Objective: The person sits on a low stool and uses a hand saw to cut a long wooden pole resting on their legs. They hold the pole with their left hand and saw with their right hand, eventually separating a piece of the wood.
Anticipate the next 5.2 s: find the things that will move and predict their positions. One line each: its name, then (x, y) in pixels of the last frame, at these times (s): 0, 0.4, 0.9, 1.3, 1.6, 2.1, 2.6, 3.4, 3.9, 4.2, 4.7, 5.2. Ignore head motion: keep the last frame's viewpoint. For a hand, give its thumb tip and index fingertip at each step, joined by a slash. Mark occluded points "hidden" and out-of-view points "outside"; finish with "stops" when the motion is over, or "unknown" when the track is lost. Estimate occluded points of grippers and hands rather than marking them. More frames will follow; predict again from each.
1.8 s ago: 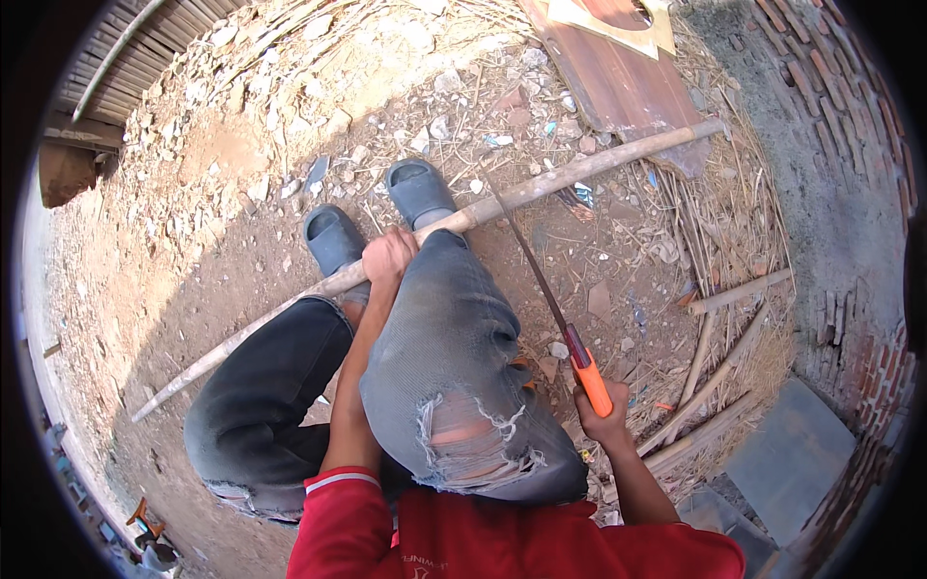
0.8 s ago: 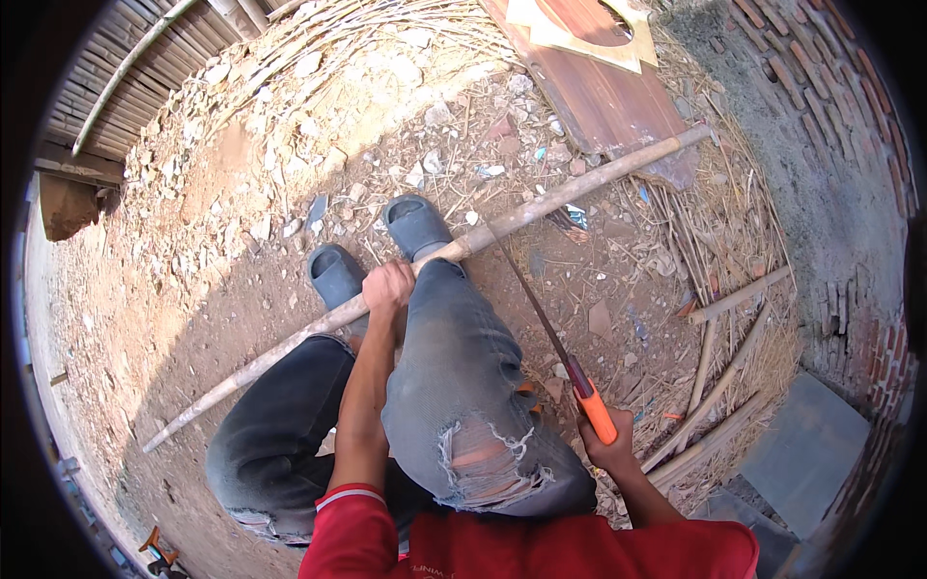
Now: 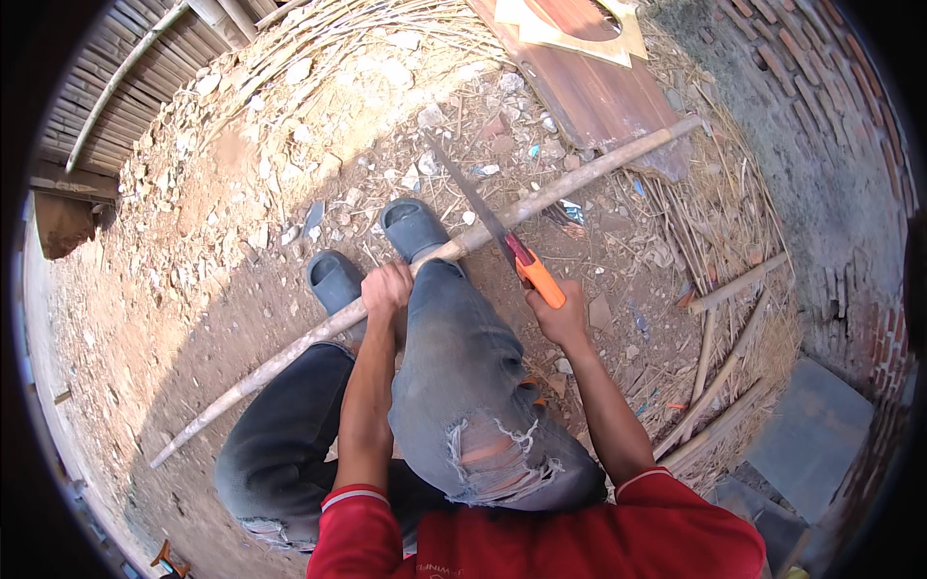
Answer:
hand saw with orange handle: (501, 236) (502, 248) (571, 237) (531, 286) (539, 294) (505, 234) (526, 250) (484, 216) (530, 245) (540, 264) (562, 316) (511, 252)
left hand: (400, 263)/(394, 280) (404, 258)/(399, 278) (403, 260)/(396, 278) (402, 261)/(396, 279) (402, 267)/(397, 285) (402, 264)/(396, 281) (420, 278)/(395, 280) (405, 288)/(397, 280) (405, 285)/(397, 280) (406, 281)/(403, 278) (410, 287)/(402, 277) (416, 291)/(406, 278)
right hand: (534, 298)/(538, 303) (527, 307)/(535, 312) (581, 320)/(583, 324) (559, 352)/(563, 353) (569, 363)/(574, 369) (518, 322)/(518, 324) (563, 317)/(567, 323) (524, 274)/(535, 281) (553, 330)/(556, 344) (573, 336)/(575, 337) (596, 384)/(599, 382) (544, 320)/(545, 324)

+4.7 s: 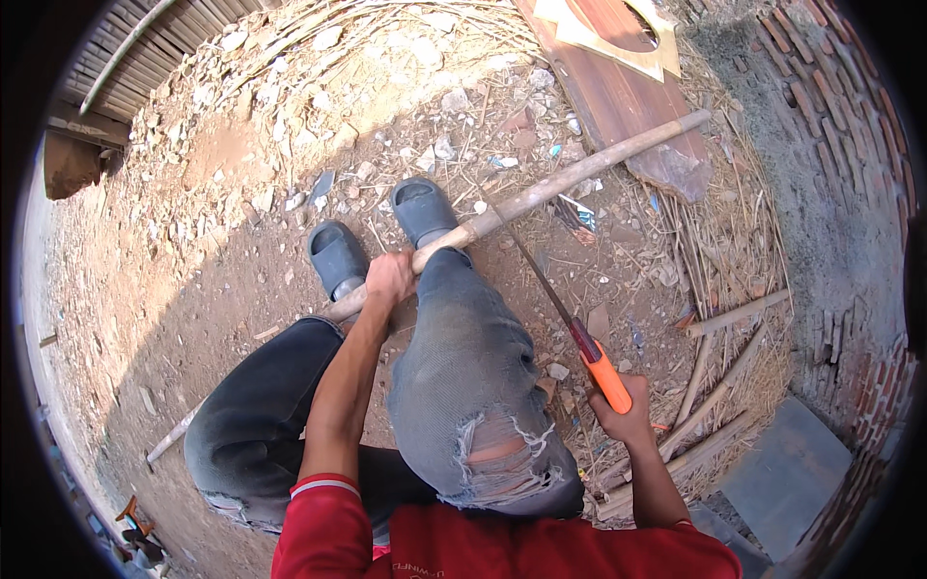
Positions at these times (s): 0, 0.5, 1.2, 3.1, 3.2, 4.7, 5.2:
hand saw with orange handle: (566, 318) (521, 247) (552, 260) (532, 270) (536, 270) (525, 257) (597, 255)
right hand: (592, 392)/(595, 391) (546, 320)/(546, 325) (572, 336)/(576, 338) (543, 353)/(544, 343) (551, 353)/(552, 344) (565, 346)/(559, 348) (610, 367)/(604, 364)

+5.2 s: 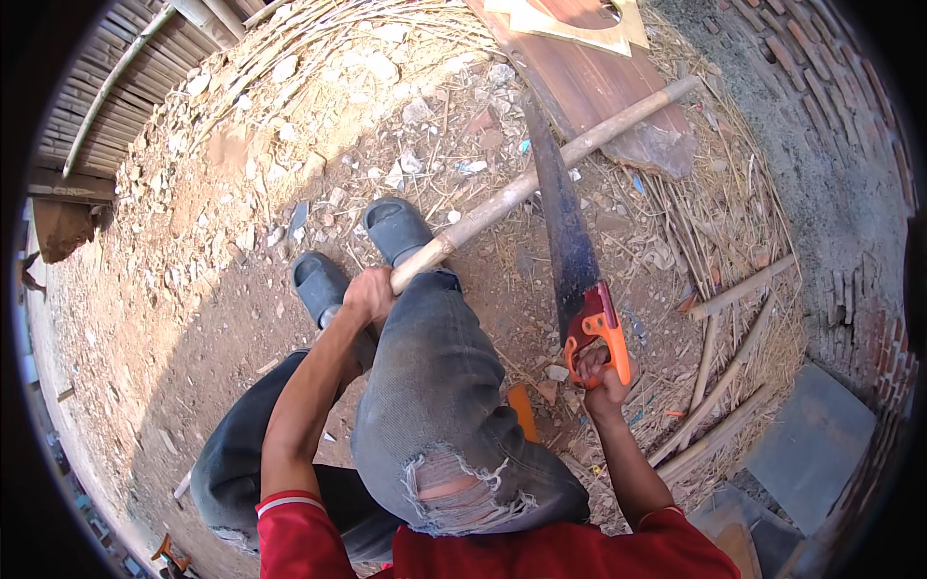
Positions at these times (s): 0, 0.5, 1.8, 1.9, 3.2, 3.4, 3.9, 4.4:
long wooden pole: (416, 263) (411, 248) (415, 255) (412, 258) (410, 260) (417, 255) (413, 266) (398, 255)
hand saw with orange handle: (572, 253) (588, 167) (518, 263) (517, 266) (549, 335) (482, 222) (493, 258) (489, 269)
left hand: (398, 293)/(391, 279) (401, 286)/(385, 251) (411, 271)/(390, 258) (408, 272)/(387, 266) (385, 286)/(382, 276) (388, 282)/(381, 273) (387, 293)/(380, 282) (371, 286)/(367, 274)
right hand: (599, 370)/(593, 368) (548, 242)/(557, 242) (547, 340)/(552, 336) (550, 344)/(555, 340) (581, 399)/(575, 386) (522, 288)/(529, 290) (526, 322)/(530, 323) (529, 331)/(532, 331)

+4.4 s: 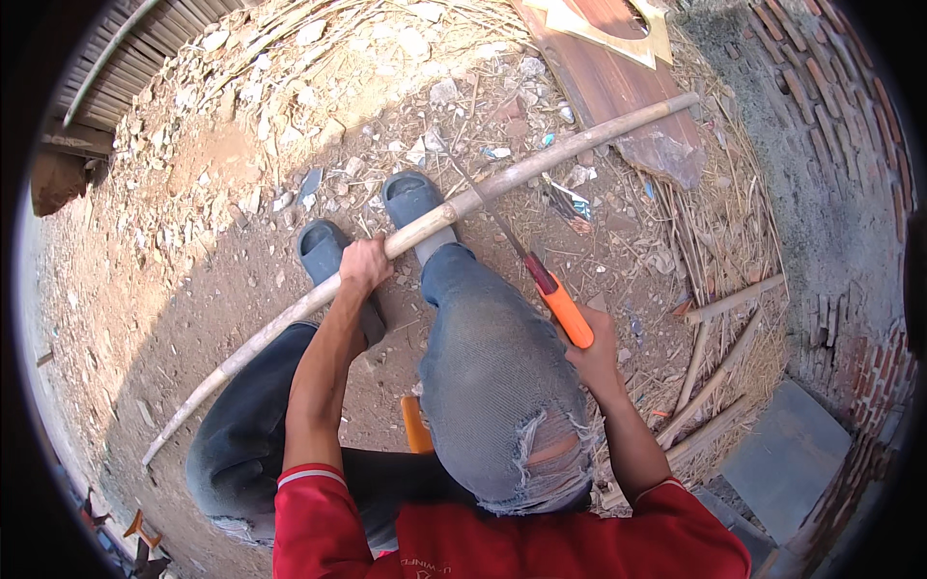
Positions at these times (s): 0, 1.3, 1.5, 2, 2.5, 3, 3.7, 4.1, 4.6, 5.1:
hand saw with orange handle: (521, 253) (485, 196) (552, 315) (547, 304) (468, 161) (539, 223) (570, 270) (500, 202) (506, 213) (547, 264)
right hand: (555, 316)/(558, 317) (526, 260)/(534, 263) (579, 371)/(576, 366) (572, 359)/(566, 347) (498, 206)/(497, 205) (568, 296)/(566, 288) (615, 323)/(604, 308) (539, 260)/(540, 257) (523, 292)/(526, 293) (601, 338)/(602, 340)

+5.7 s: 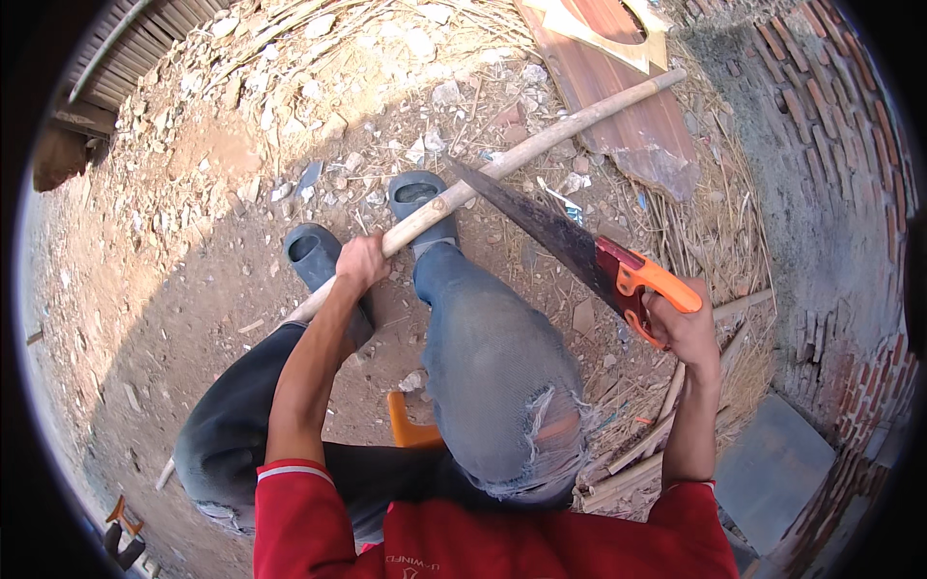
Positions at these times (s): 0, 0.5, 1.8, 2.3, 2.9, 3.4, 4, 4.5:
long wooden pole: (408, 229) (405, 214) (422, 227) (422, 227) (422, 223) (441, 215) (443, 210) (445, 208)
hand saw with orange handle: (572, 246) (573, 277) (532, 275) (549, 305) (511, 225) (504, 215) (495, 271) (526, 236)
left hand: (387, 258)/(381, 240) (380, 240)/(377, 222) (394, 245)/(386, 234) (394, 240)/(384, 234) (400, 249)/(388, 235) (450, 228)/(439, 201) (453, 224)/(436, 201) (453, 221)/(443, 196)
right hand: (643, 302)/(639, 308) (636, 355)/(635, 367) (555, 353)/(556, 355) (575, 383)/(574, 382) (529, 295)/(533, 302) (532, 284)/(534, 285) (493, 320)/(495, 307) (552, 299)/(558, 293)

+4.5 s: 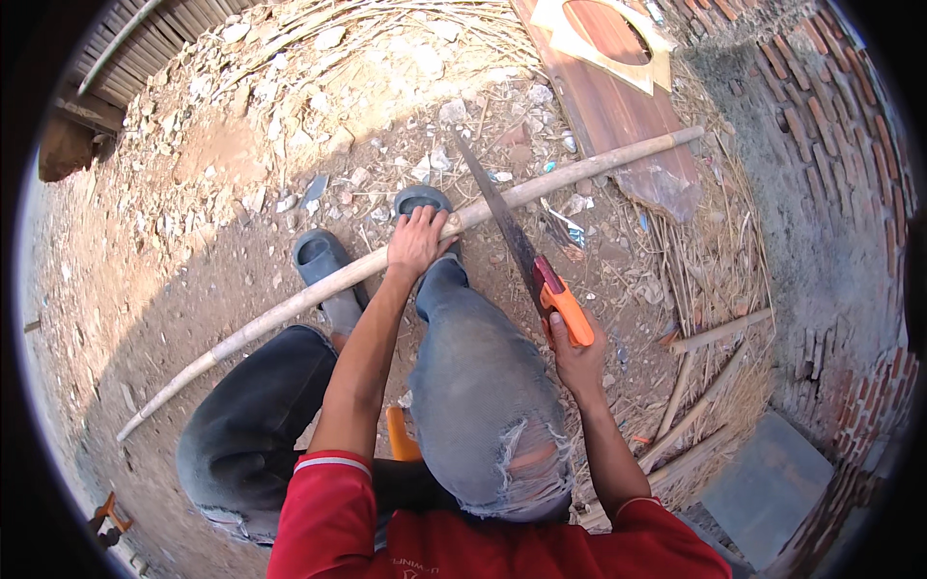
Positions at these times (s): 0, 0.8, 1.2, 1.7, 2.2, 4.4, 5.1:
long wooden pole: (446, 226) (446, 232) (422, 244) (406, 248) (402, 246) (420, 244) (415, 244)
hand saw with orange handle: (526, 256) (513, 232) (515, 242) (516, 234) (514, 265) (536, 291) (529, 300)
left hand: (455, 239)/(445, 214) (457, 245)/(447, 218) (415, 266)/(395, 237) (374, 272)/(369, 264) (375, 270)/(369, 258) (405, 268)/(396, 254) (402, 264)/(397, 252)
right hand: (551, 318)/(557, 313) (555, 287)/(558, 294) (534, 306)/(534, 310) (555, 297)/(551, 298) (551, 334)/(554, 336) (557, 350)/(559, 351) (559, 359)/(558, 357)

